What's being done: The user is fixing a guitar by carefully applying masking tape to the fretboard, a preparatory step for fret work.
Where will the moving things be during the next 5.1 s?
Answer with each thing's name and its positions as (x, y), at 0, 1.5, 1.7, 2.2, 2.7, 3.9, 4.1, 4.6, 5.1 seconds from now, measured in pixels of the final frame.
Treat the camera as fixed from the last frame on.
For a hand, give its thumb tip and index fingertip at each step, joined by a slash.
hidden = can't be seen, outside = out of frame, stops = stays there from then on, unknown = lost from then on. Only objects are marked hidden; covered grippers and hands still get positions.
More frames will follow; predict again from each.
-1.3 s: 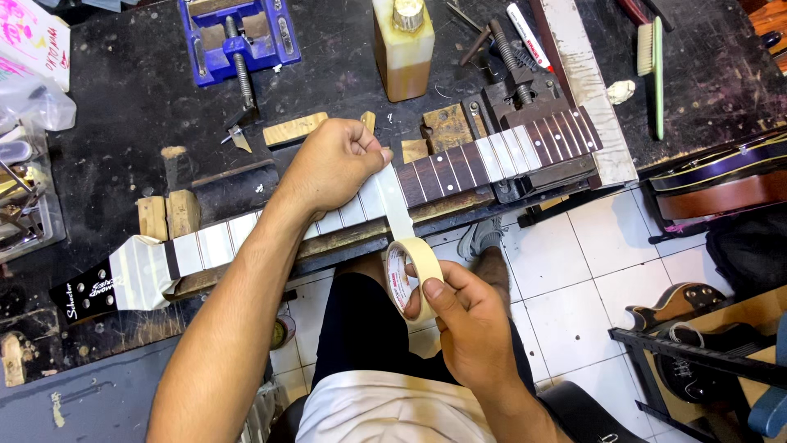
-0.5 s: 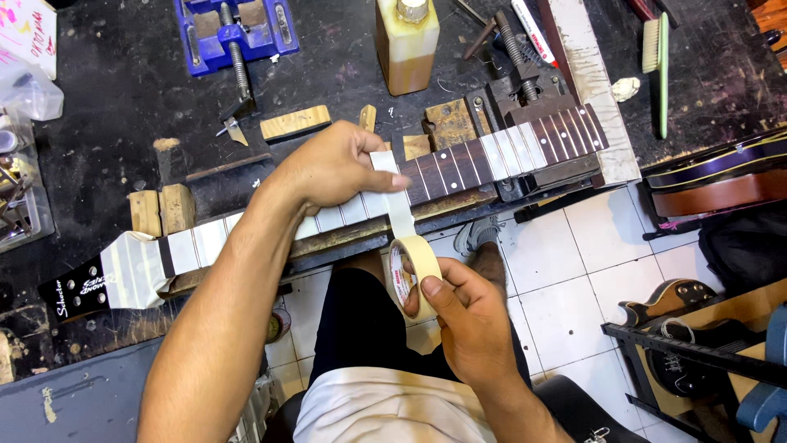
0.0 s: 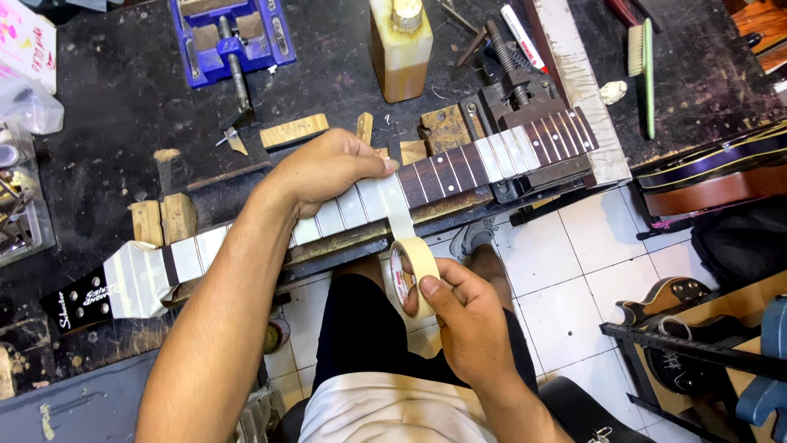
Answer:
roll of masking tape: (413, 278) (408, 262) (408, 262) (406, 265) (415, 273) (405, 282) (391, 281) (349, 270) (347, 261)
utility knife blade: hidden hidden hidden (442, 222) hidden hidden hidden (411, 192) hidden
left hand: (398, 168)/(380, 191) (406, 211)/(397, 181) (404, 209)/(397, 179) (409, 258)/(392, 263) (422, 269)/(413, 285) (412, 300)/(394, 317) (405, 310)/(396, 312) (364, 287)/(360, 286) (391, 276)/(374, 266)
right hand: (425, 277)/(406, 278) (420, 225)/(429, 224) (417, 226)/(430, 222) (467, 229)/(459, 220) (405, 238)/(398, 232) (453, 176)/(419, 155) (448, 112)/(400, 110) (429, 217)/(400, 185) (431, 232)/(427, 221)

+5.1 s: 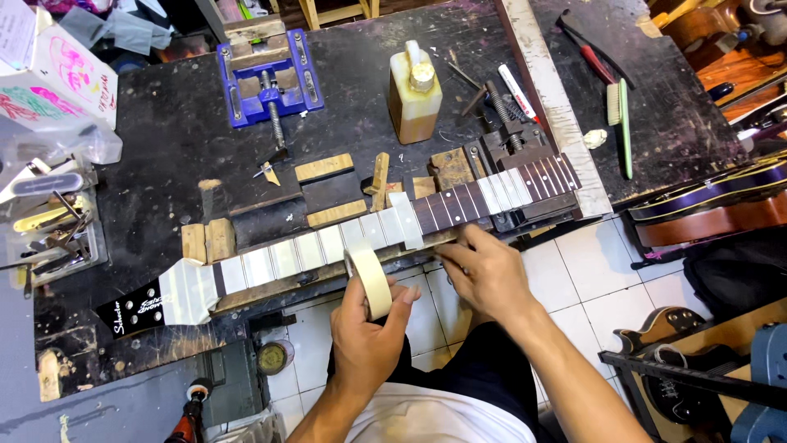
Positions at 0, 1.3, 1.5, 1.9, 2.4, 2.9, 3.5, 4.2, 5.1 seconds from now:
roll of masking tape: (368, 279) (356, 260) (356, 260) (352, 252) (355, 246) (354, 246) (362, 237) (368, 182) (344, 140)
utility knife blade: hidden (405, 218) (405, 219) (419, 290) (423, 252) (426, 276) (441, 267) (432, 240) hidden
left hand: (408, 292)/(393, 283) (394, 272)/(385, 256) (393, 273)/(384, 257) (395, 263)/(384, 260) (400, 261)/(390, 248) (399, 262)/(389, 250) (400, 255)/(389, 241) (390, 209)/(391, 184) (372, 168)/(361, 145)
right hand: (441, 255)/(437, 246) (413, 231)/(408, 218) (413, 232)/(409, 222) (432, 300)/(417, 289) (427, 262)/(421, 251) (434, 281)/(422, 272) (446, 272)/(439, 261) (437, 249)/(437, 232) (408, 233)/(401, 206)

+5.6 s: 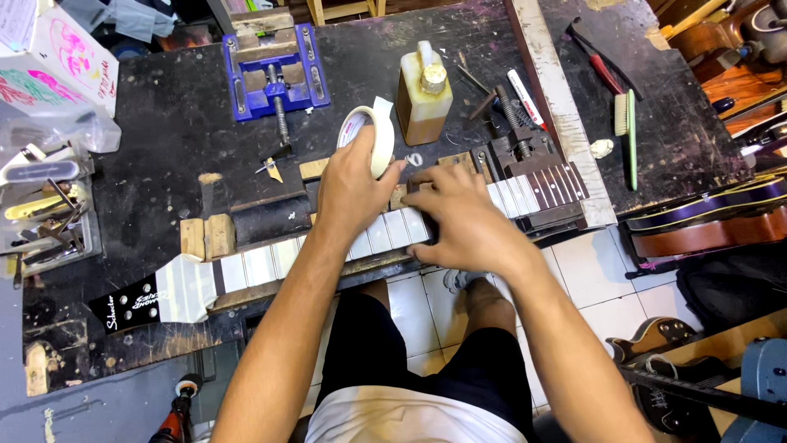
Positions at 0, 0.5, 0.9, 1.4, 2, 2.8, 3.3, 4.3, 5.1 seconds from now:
roll of masking tape: (366, 139) (360, 137) (362, 135) (376, 136) (401, 182) (443, 280) stops
left hand: (399, 168)/(381, 149) (406, 165)/(385, 134) (395, 155)/(384, 125) (392, 158)/(396, 140) (373, 144)/(375, 123) (438, 188)/(409, 204) (441, 187)/(415, 207) (438, 188)/(414, 208) (433, 191)/(418, 209)
right hand: (416, 256)/(411, 210) (426, 164)/(411, 136) (411, 151)/(405, 146) (408, 158)/(399, 145) (405, 222)/(401, 221) (437, 287)/(437, 317) (447, 283)/(441, 311) (451, 282)/(440, 308) (450, 284)/(438, 300)

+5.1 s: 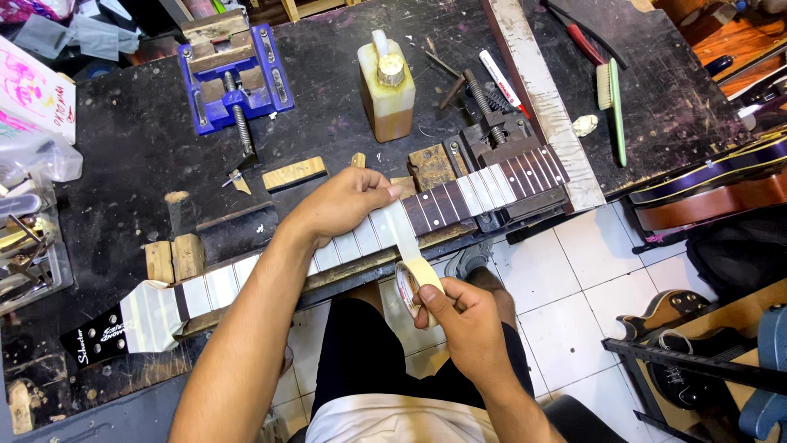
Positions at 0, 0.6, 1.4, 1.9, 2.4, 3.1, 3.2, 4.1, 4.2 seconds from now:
left hand: (401, 189)/(386, 210) (421, 211)/(394, 192) (406, 191)/(384, 210) stops
right hand: (424, 287)/(414, 304) (424, 287)/(414, 304) (425, 289)/(415, 306) (422, 288)/(412, 303) (423, 287)/(412, 302) (421, 288)/(411, 301) (421, 290)/(414, 298) (381, 269)/(394, 225) (381, 267)/(394, 224)

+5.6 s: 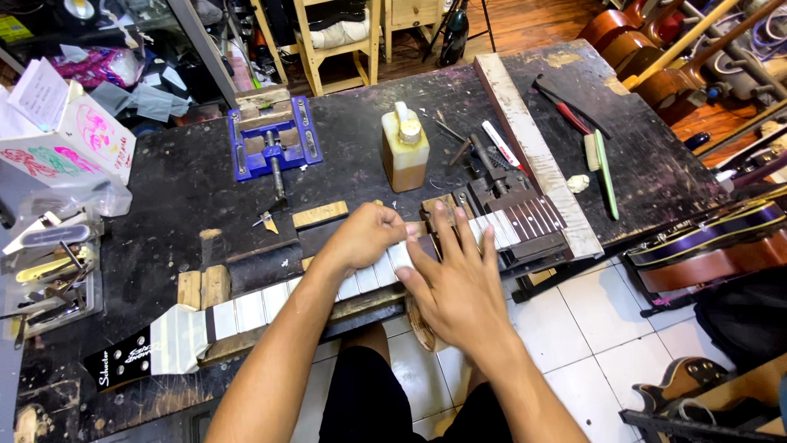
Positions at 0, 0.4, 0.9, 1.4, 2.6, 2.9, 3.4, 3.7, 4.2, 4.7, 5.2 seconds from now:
roll of masking tape: (423, 325) (423, 325) (423, 325) (423, 325) (433, 322) (436, 321) (330, 311) (337, 279) (348, 220) (367, 206) (369, 206)
utility knife blade: hidden hidden hidden hidden hidden hidden (425, 222) (392, 195) (442, 253) (424, 254) (423, 255)
left hand: (418, 227)/(402, 243) (410, 228)/(408, 240) (411, 223)/(410, 232) (403, 208)/(398, 215) (441, 320)/(437, 342) (446, 325)/(436, 350) (374, 330)/(353, 321) (392, 302)/(363, 289) (382, 257)/(372, 235) (394, 234)/(376, 205) (397, 235)/(377, 203)
right hand: (402, 269)/(402, 238) (402, 284)/(414, 254) (408, 298)/(410, 265) (451, 300)/(444, 292) (473, 289)/(446, 284) (449, 285)/(439, 291) (444, 239)/(436, 202) (410, 209)/(410, 170) (456, 267)/(452, 246) (438, 265)/(432, 249) (438, 265)/(430, 249)

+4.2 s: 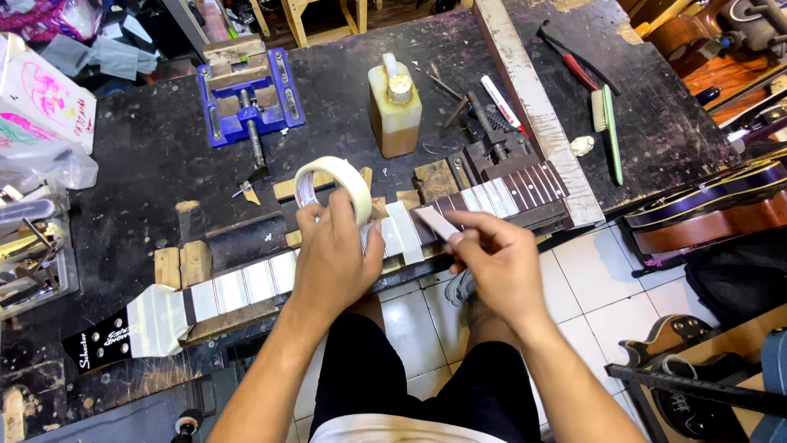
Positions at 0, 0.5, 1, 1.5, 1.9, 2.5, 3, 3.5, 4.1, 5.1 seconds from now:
roll of masking tape: (333, 191) (354, 174) (356, 174) (355, 173) (355, 173) (361, 202) (366, 215) (372, 218) (337, 120) (359, 133)
utility knife blade: (437, 224) (417, 225) (417, 226) (413, 228) (420, 256) (436, 271) (427, 263) (440, 285) (394, 262) (396, 258)
left hand: (372, 230)/(360, 206) (385, 204)/(364, 172) (388, 205)/(366, 170) (389, 202)/(367, 166) (388, 202)/(366, 165) (398, 254)/(386, 233) (396, 261)/(385, 237) (397, 259)/(390, 240) (364, 156)/(353, 119) (382, 173)/(376, 138)
right hand: (452, 239)/(447, 216) (433, 237)/(426, 220) (433, 237)/(424, 220) (428, 238)/(418, 224) (440, 272)/(421, 261) (456, 281)/(441, 266) (444, 271)/(429, 259) (462, 288)/(442, 282) (408, 268)/(419, 264) (412, 256)/(399, 215)

